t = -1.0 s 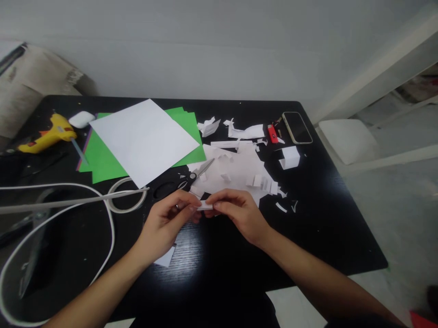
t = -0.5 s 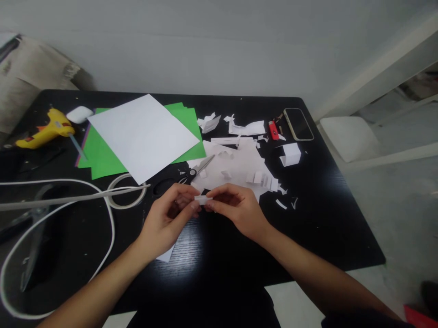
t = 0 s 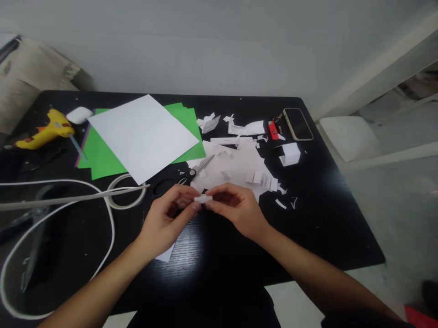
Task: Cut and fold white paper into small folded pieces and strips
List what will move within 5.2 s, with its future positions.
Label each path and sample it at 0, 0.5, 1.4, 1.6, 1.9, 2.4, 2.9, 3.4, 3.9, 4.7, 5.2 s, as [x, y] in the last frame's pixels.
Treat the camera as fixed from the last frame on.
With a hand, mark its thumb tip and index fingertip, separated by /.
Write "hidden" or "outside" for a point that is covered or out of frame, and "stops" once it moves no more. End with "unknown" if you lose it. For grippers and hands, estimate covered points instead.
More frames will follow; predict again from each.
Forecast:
left hand: [199, 203]/[199, 196] [199, 204]/[200, 200] [198, 203]/[199, 202] [199, 203]/[200, 202] [199, 204]/[201, 204] [200, 204]/[203, 204] [200, 206]/[203, 205] [201, 205]/[203, 206] [198, 204]/[200, 205] [200, 201]/[202, 202] [200, 199]/[202, 201]
right hand: [205, 207]/[207, 196] [205, 204]/[205, 196] [203, 204]/[206, 200] [203, 204]/[205, 197] [203, 204]/[205, 201] [203, 204]/[205, 203] [203, 204]/[205, 204] [202, 204]/[205, 205] [205, 201]/[207, 204] [206, 198]/[209, 202] [207, 197]/[209, 201]

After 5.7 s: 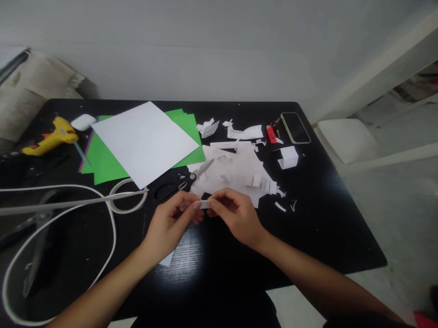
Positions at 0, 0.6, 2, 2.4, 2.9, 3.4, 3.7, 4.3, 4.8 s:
small pleated white paper strip: [205, 204] [205, 205] [204, 202] [204, 203] [203, 202] [201, 195] [203, 196] [205, 196] [209, 199]
right hand: [205, 201]/[209, 204] [206, 202]/[208, 206] [206, 207]/[204, 197] [207, 204]/[205, 201] [204, 208]/[205, 203] [204, 211]/[205, 203] [205, 209]/[206, 205] [204, 207]/[210, 195] [201, 211]/[206, 196]

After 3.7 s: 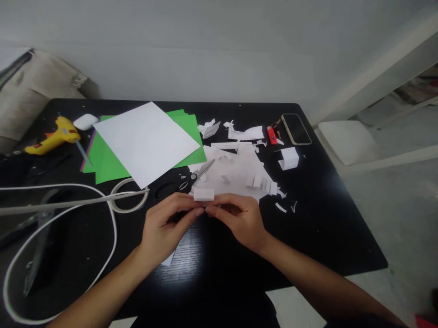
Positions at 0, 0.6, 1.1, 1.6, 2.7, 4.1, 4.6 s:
small pleated white paper strip: [204, 196] [205, 196] [210, 199] [208, 208] [204, 215] stops
right hand: [206, 210]/[207, 205] [205, 207]/[211, 195] [202, 211]/[207, 196] [205, 214]/[202, 206] [204, 209]/[206, 206] stops

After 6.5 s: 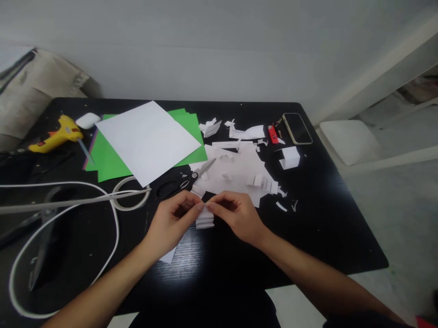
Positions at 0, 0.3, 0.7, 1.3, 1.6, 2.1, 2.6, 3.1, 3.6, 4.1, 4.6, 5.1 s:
small pleated white paper strip: [205, 217] [204, 215] [204, 208] [203, 207] [203, 206] [205, 201] [206, 200] [204, 201] [206, 204] [204, 199] stops
left hand: [204, 204]/[202, 208] [203, 203]/[203, 207] [200, 200]/[200, 202] [197, 205]/[204, 203] [202, 209]/[207, 204] [200, 204]/[202, 196] [199, 207]/[204, 196] [200, 206]/[203, 198] [194, 204]/[201, 202] [195, 206]/[201, 203] [202, 209]/[203, 208] [203, 204]/[194, 208]
right hand: [203, 207]/[205, 207] [205, 205]/[206, 206] [206, 205]/[205, 199] [206, 208]/[208, 200] [207, 205]/[208, 202] [206, 206]/[206, 197] [214, 196]/[206, 192] [209, 204]/[205, 195] [214, 206]/[206, 202] [205, 214]/[204, 205] [206, 214]/[209, 208] [206, 208]/[219, 199]

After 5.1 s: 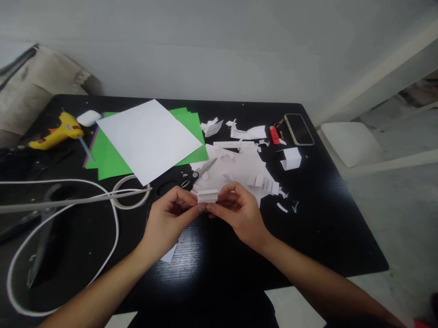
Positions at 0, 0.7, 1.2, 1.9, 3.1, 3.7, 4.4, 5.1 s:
left hand: [204, 204]/[195, 207] [205, 202]/[203, 206] [203, 199]/[199, 209] [207, 205]/[204, 203] [201, 202]/[206, 203] [210, 215]/[208, 197] [205, 204]/[196, 191] [201, 199]/[188, 195]
right hand: [206, 208]/[220, 199] [206, 206]/[210, 195] [206, 206]/[213, 195] [204, 209]/[209, 198] [208, 208]/[207, 199] [206, 209]/[215, 204] [207, 209]/[213, 201] [210, 204]/[216, 197]

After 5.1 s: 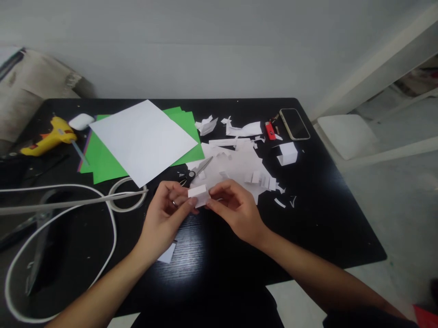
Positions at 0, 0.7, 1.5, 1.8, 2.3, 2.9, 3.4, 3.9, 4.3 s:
left hand: [197, 198]/[185, 195] [198, 204]/[196, 203] [196, 201]/[189, 197] [199, 203]/[191, 196] [199, 201]/[193, 199] [199, 201]/[191, 195] [198, 204]/[200, 202] [191, 202]/[200, 203] [198, 201]/[191, 198]
right hand: [206, 203]/[212, 196] [204, 208]/[209, 189] [205, 204]/[212, 193] [206, 201]/[212, 195] [207, 199]/[213, 191] [205, 201]/[211, 193] [205, 204]/[206, 199] [210, 199]/[205, 200] [205, 201]/[210, 194]

